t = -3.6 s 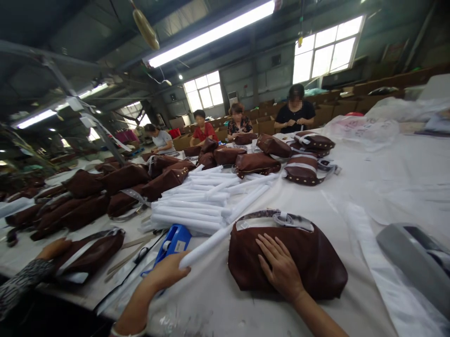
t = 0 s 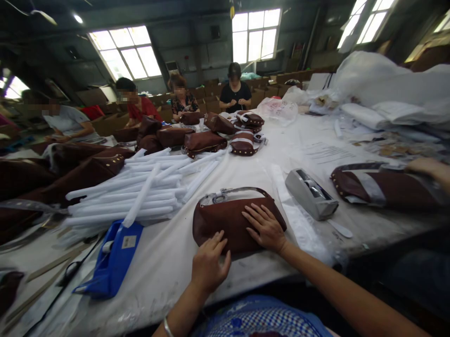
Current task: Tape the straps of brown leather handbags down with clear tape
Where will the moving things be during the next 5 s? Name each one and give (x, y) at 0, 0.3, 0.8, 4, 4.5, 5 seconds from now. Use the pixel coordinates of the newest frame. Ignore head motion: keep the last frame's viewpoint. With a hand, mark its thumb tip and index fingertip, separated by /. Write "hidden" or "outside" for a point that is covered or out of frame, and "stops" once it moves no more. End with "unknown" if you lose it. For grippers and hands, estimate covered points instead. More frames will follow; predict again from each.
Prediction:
white foam roll: (142, 195) (142, 195) (142, 195) (259, 186) (265, 273) (251, 247)
left hand: (226, 248)/(229, 234) (240, 231)/(239, 212) (242, 234)/(241, 216) (236, 230)/(241, 226) (225, 237)/(242, 225) (234, 243)/(241, 225)
right hand: (249, 227)/(243, 212) (249, 224)/(246, 202) (243, 223)/(243, 203) (273, 209)/(259, 207) (308, 270)/(297, 259) (261, 244)/(256, 241)

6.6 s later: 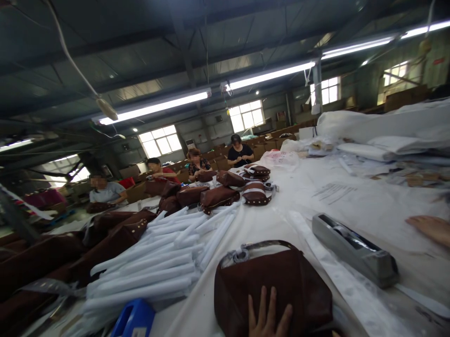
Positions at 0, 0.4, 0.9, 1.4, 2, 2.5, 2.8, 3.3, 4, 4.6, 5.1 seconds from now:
brown leather handbag: (271, 290) (265, 290) (256, 295) (240, 309) (239, 305) (233, 291) (227, 283) (235, 290) (254, 293) (255, 296) (252, 298)
white foam roll: hidden (322, 295) (315, 303) (298, 308) (284, 318) (261, 283) (249, 271) (267, 285) (303, 316) outside outside
clear plastic strip: hidden hidden hidden hidden (338, 276) (317, 277) (288, 287) hidden hidden (254, 247) (261, 267)
left hand: (286, 317)/(290, 307) (282, 335)/(280, 299) (262, 333)/(274, 304) outside/(263, 311) outside/(260, 309) (236, 318)/(240, 283) (228, 307)/(228, 274) (238, 324)/(244, 288) (262, 332)/(275, 309) stops

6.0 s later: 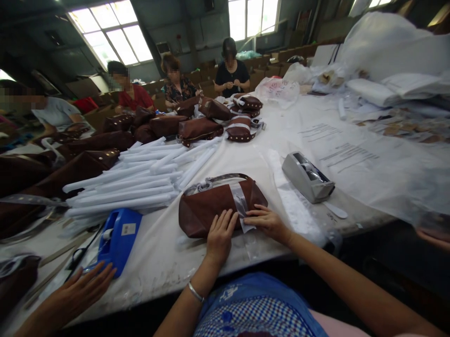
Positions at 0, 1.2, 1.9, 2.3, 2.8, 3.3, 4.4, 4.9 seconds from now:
left hand: (226, 227)/(237, 212) (243, 225)/(246, 218) (241, 225)/(245, 218) (241, 224)/(245, 218) (243, 226)/(245, 218) (241, 226)/(246, 218) (239, 225)/(243, 224) (238, 226)/(244, 215)
right hand: (253, 222)/(244, 223) (253, 220)/(247, 214) (256, 251)/(248, 246) (257, 235)/(252, 236) (258, 231)/(252, 229) (260, 239)/(247, 238) (241, 210)/(241, 212) (241, 200)/(244, 196)

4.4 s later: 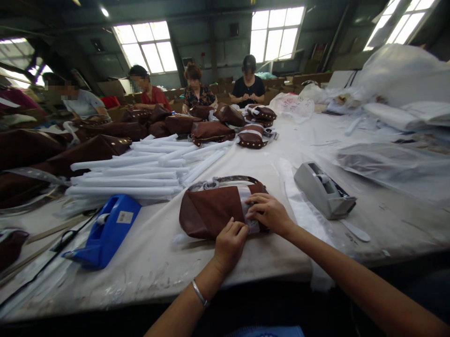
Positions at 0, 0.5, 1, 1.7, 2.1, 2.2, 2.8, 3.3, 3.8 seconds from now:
clear plastic strip: (247, 206) (248, 207) (249, 207) (249, 207) (249, 207) (249, 208) (246, 206) (250, 218) (247, 207)
left hand: (245, 231)/(249, 230) (243, 231)/(251, 219) (241, 231)/(252, 218) (242, 231)/(253, 218) (242, 231)/(251, 219) stops
right hand: (248, 213)/(248, 215) (250, 203)/(253, 199) unknown

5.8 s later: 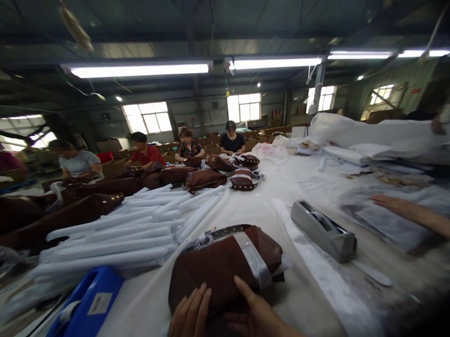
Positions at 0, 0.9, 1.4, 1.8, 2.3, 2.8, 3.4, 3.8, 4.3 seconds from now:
brown leather handbag: (225, 271) (221, 265) (213, 257) (200, 240) (236, 253) (241, 264) (247, 268) (247, 267) (251, 273)
white foam roll: (285, 263) (278, 257) (263, 236) (226, 204) (290, 248) (243, 278) (188, 313) (187, 315) (189, 318)
clear plastic strip: (253, 258) (248, 252) (233, 239) (208, 223) (257, 243) (268, 278) (267, 279) (266, 279) (272, 288)
clear plastic strip: hidden (330, 289) (288, 320) (244, 318) outside outside stops
left hand: (191, 312)/(209, 290) (195, 310)/(205, 283) (186, 305)/(189, 278) (178, 282)/(167, 267) (206, 290)/(216, 274) (209, 312)/(226, 293) (220, 308)/(226, 294) (219, 310)/(227, 295) (220, 311)/(227, 298)
right hand: (236, 273)/(220, 285) (306, 253)/(302, 253) (284, 275)/(276, 266) (233, 295)/(224, 268) (254, 332)/(250, 336) (204, 245)/(206, 246) (208, 242)/(206, 247) (211, 243)/(208, 248) (211, 241)/(211, 245)

